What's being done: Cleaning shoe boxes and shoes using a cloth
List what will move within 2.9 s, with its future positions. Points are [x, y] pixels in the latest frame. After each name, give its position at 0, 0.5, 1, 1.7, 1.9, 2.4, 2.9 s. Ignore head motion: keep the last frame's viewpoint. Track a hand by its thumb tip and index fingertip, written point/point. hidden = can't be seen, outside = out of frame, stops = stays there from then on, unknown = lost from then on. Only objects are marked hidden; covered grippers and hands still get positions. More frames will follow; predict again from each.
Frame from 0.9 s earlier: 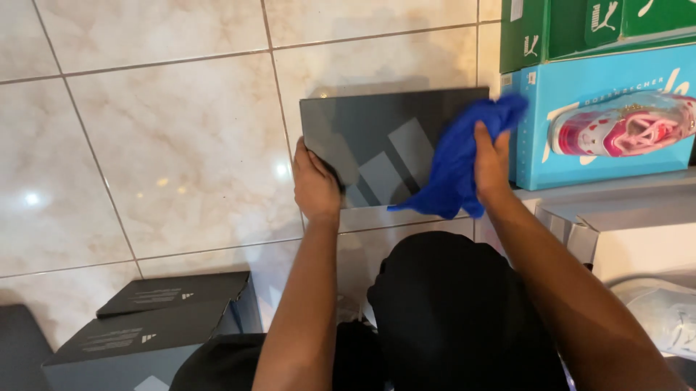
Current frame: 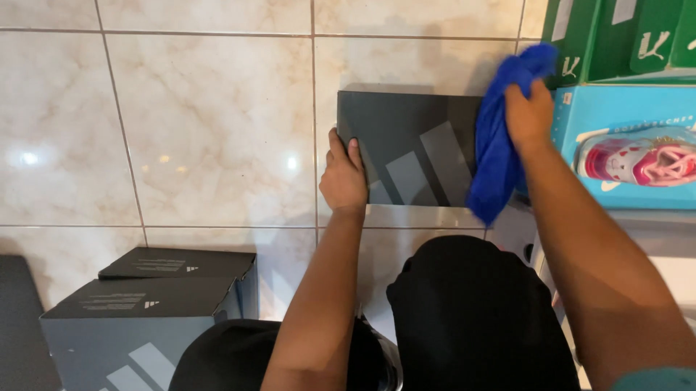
blue cloth: [502, 136] [398, 126] [357, 120] [336, 140] [343, 84] [353, 204] [448, 219]
left hand: [354, 143]/[333, 131] [354, 144]/[334, 131] [356, 146]/[339, 134] [349, 137]/[343, 133] [348, 81]/[342, 75] [325, 187]/[333, 184] [412, 191]/[427, 179]
right hand: [509, 85]/[515, 86] [360, 93]/[371, 95] [316, 103]/[312, 93] [417, 162]/[430, 113] stops

